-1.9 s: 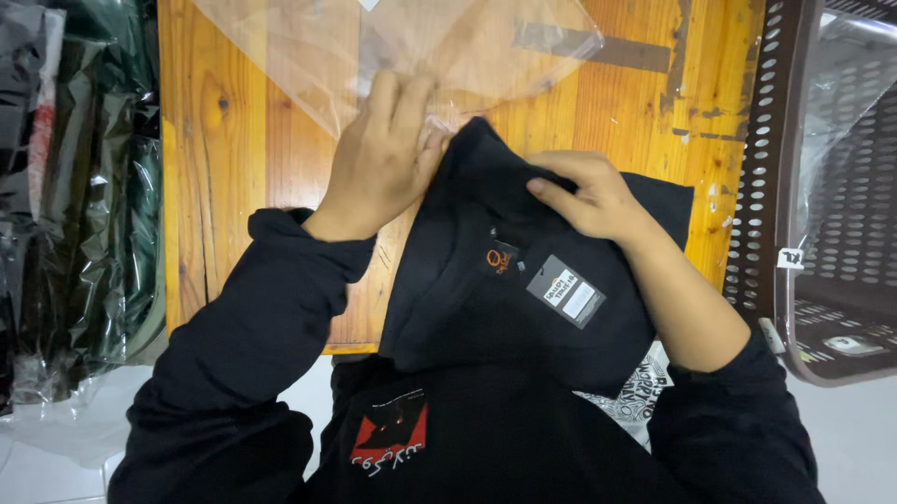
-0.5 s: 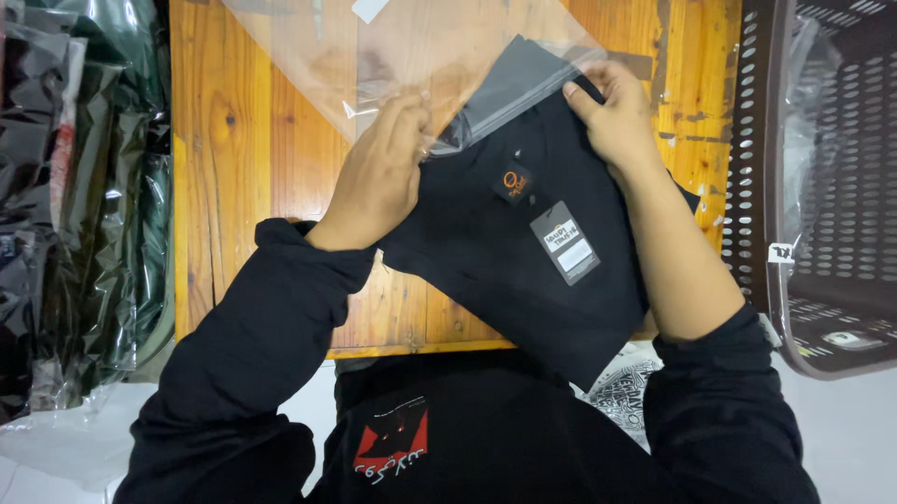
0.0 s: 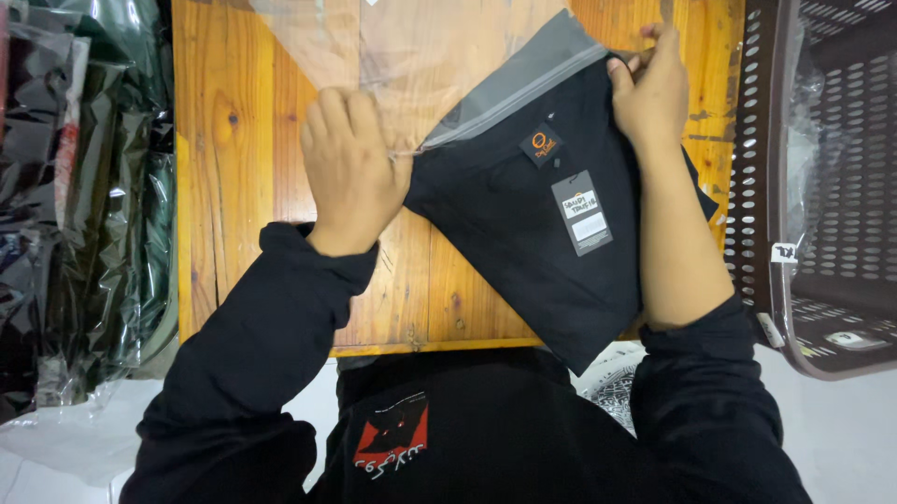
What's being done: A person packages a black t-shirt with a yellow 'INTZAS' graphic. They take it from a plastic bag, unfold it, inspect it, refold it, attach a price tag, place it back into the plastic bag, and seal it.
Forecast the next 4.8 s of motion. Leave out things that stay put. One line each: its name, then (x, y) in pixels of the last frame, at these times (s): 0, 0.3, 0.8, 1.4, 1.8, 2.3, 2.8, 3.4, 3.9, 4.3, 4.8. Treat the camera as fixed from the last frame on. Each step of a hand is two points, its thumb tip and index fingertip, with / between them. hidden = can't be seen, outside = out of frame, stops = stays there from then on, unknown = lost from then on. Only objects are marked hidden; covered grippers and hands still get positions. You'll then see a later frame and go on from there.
folded black t-shirt: (563, 189) (575, 195) (578, 186) (566, 179) (564, 179) (551, 176) (543, 175) (543, 196) (534, 199) (541, 196) (551, 199)
clear plastic bag: (421, 49) (425, 71) (430, 85) (443, 67) (445, 72) (445, 73) (451, 63) (535, 25) (517, 30) (533, 35) (538, 63)
left hand: (394, 140)/(371, 124) (388, 148)/(367, 163) (383, 156)/(365, 163) (403, 161)/(396, 163) (385, 149)/(392, 161) (394, 144)/(393, 159) (397, 139)/(391, 138) (415, 101)/(405, 107) (401, 76)/(384, 58) (423, 97)/(403, 63) (438, 154)/(404, 103)
right hand: (618, 64)/(639, 40) (477, 193)/(516, 175) (483, 194)/(463, 164) (446, 180)/(430, 149) (436, 180)/(425, 143) (408, 167)/(411, 122) (601, 62)/(599, 45) (661, 90)/(666, 69) (624, 74)/(626, 58) (648, 72)/(638, 67) (652, 123)/(656, 87)

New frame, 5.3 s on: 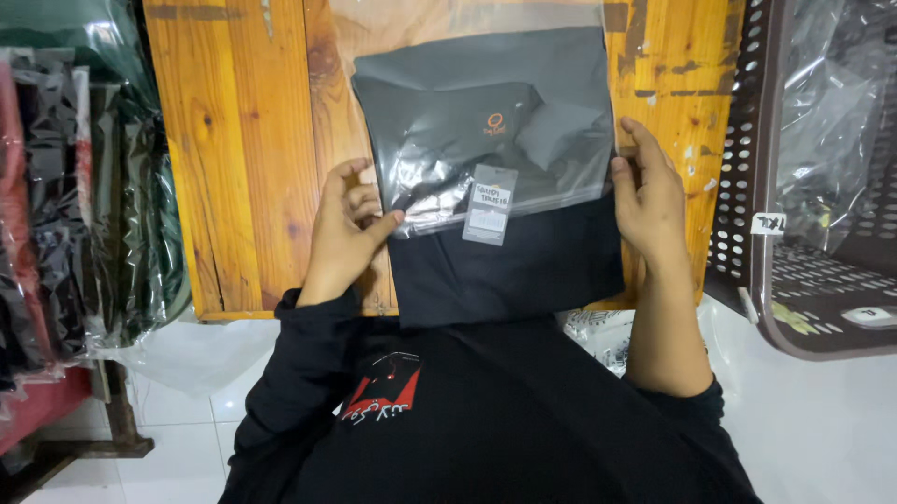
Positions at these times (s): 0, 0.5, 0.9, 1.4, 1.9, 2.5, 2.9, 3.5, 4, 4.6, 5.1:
folded black t-shirt: (493, 175) (465, 176) (463, 179) (461, 179) (466, 180) (473, 183) (483, 140) (476, 161) (473, 166) (450, 124) (481, 128)
clear plastic bag: (484, 91) (466, 99) (453, 110) (459, 121) (466, 125) (476, 158) (484, 130) (482, 147) (479, 152) (468, 129) (484, 138)
left hand: (397, 217)/(364, 166) (359, 178)/(326, 113) (403, 168)/(357, 108) (349, 147)/(333, 116) (372, 176)/(368, 131) (376, 231)/(354, 171) (387, 234)/(379, 216) (412, 291)/(430, 243) (450, 258)/(431, 228) (463, 254)/(448, 213) (456, 258)/(432, 231)
right hand: (619, 162)/(625, 122) (580, 189)/(601, 150) (520, 169)/(551, 110) (567, 167)/(585, 139) (572, 176)/(589, 133) (585, 230)/(620, 176) (567, 231)/(592, 219) (496, 242)/(478, 224) (499, 268)/(484, 265) (497, 179)/(474, 149) (515, 218)/(554, 174)

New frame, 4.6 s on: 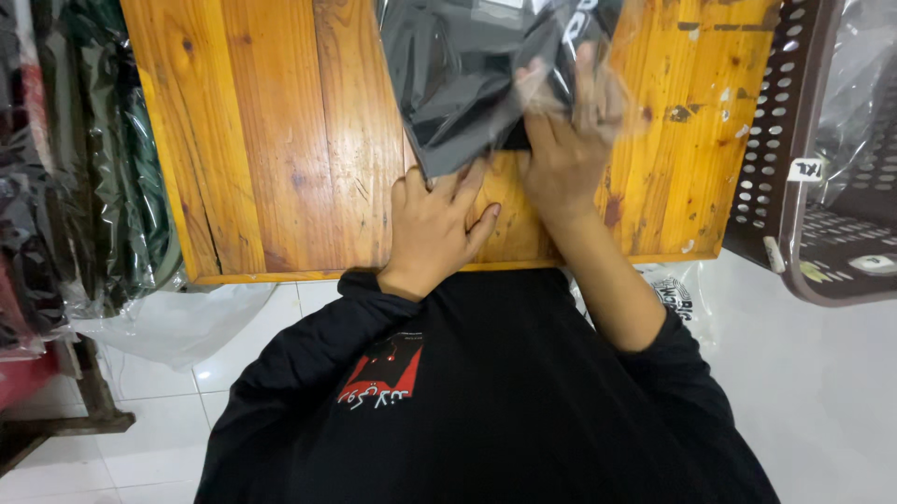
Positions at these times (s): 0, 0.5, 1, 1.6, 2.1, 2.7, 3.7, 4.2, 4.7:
folded black t-shirt: (491, 49) (518, 58) (516, 68) (494, 70) (513, 53) (507, 45) (511, 43) (517, 47) (520, 44)
clear plastic bag: (512, 56) (524, 69) (520, 79) (494, 81) (510, 67) (504, 60) (508, 53) (514, 57) (517, 55)
left hand: (497, 203)/(481, 157) (490, 207)/(464, 177) (477, 226)/(455, 187) (456, 266)/(447, 252) (504, 188)/(518, 158) (530, 201)/(538, 161) (518, 197)/(525, 162) (519, 211)/(530, 174) (526, 217)/(550, 192)
right hand: (543, 115)/(519, 80) (550, 164)/(598, 113) (458, 183)/(460, 122) (486, 196)/(503, 132) (526, 152)/(557, 87) (508, 106)/(593, 48) (520, 162)/(581, 95) (507, 180)/(581, 106) (537, 113)/(625, 57)

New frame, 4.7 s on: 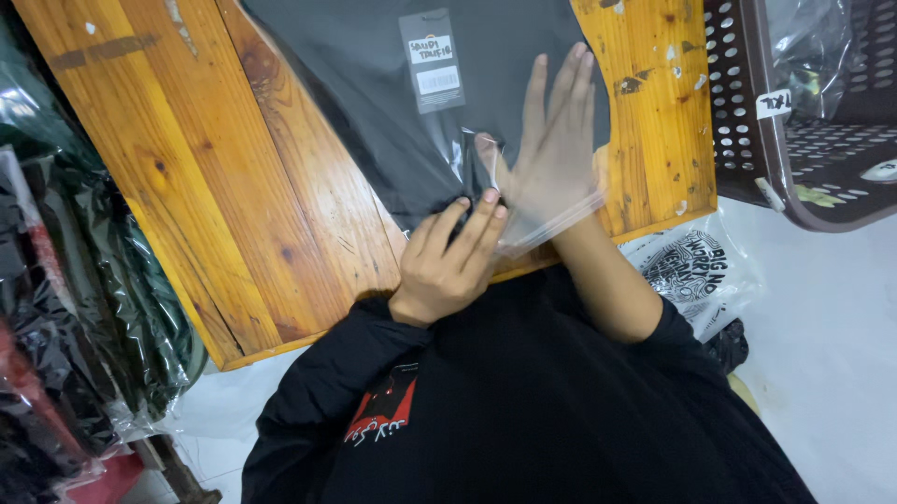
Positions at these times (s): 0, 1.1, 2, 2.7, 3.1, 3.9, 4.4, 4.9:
folded black t-shirt: (437, 81) (431, 113) (428, 129) (437, 127) (435, 123) (442, 122) stops
clear plastic bag: (437, 91) (434, 124) (431, 136) (440, 132) (438, 129) (448, 128) stops
left hand: (487, 239)/(503, 209) (354, 125)/(337, 59) (553, 231)/(526, 209) (585, 231)/(568, 253) (576, 232)/(569, 244) (591, 235)/(570, 223) (516, 107)/(505, 33) (514, 109)/(498, 31)
right hand: (479, 133)/(546, 57) (470, 269)/(443, 251) (529, 199)/(554, 133) (570, 158)/(546, 134) (499, 198)/(566, 123) (514, 176)/(549, 107) (489, 169)/(572, 84) (526, 204)/(609, 128)

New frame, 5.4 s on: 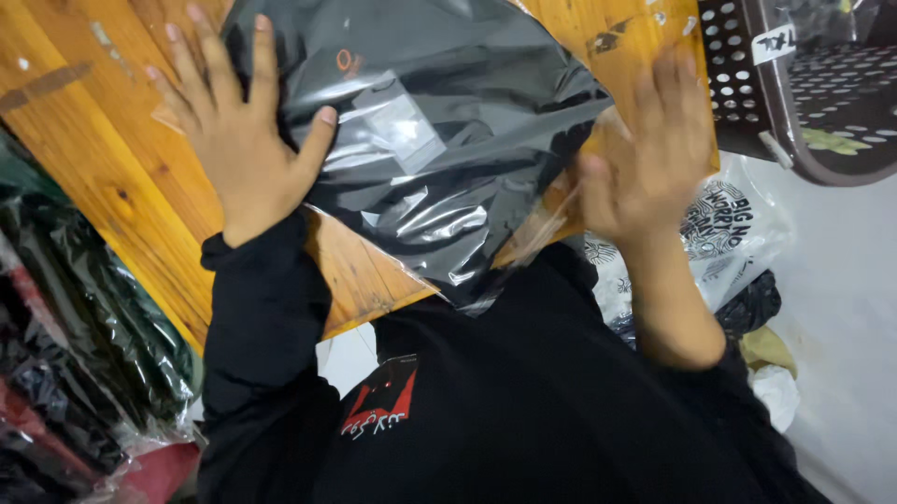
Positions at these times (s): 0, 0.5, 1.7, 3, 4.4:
folded black t-shirt: (406, 126) (403, 133) (396, 151) hidden (371, 116)
clear plastic bag: (409, 133) (405, 140) (399, 157) hidden (377, 123)
left hand: (329, 99)/(259, 16) (335, 128)/(269, 35) (472, 303)/(468, 255) (343, 210)/(337, 136) (332, 229)/(330, 228)
right hand: (585, 151)/(630, 76) (516, 115)/(552, 5) (513, 132)/(535, 44) (513, 48)/(505, 33) (506, 102)/(510, 85)

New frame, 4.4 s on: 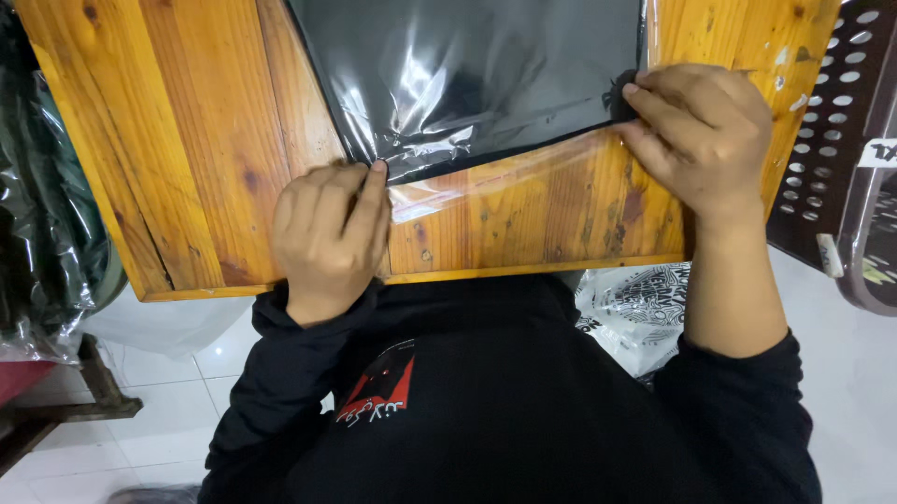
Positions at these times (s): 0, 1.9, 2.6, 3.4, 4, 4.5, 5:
folded black t-shirt: (476, 56) (502, 110) (494, 123) (490, 132) (468, 124) (428, 132) (432, 133)
clear plastic bag: (479, 67) (507, 117) (504, 129) (501, 137) (469, 131) (428, 143) (433, 143)
thin adhesive backing strip: (512, 179) (572, 173) (568, 162) (576, 163) (693, 247) (709, 246) (736, 245)
left hand: (376, 171)/(376, 168) (461, 278)/(461, 225) (446, 259)/(463, 224) (448, 267)/(466, 221) (389, 279)/(353, 244) (339, 259)/(297, 228) (327, 244)/(323, 243)
right hand: (621, 106)/(633, 90) (505, 259)/(502, 228) (484, 256)/(484, 243) (482, 233)/(481, 231) (830, 259)/(826, 270) (682, 205)/(687, 195) (582, 226)/(584, 211)

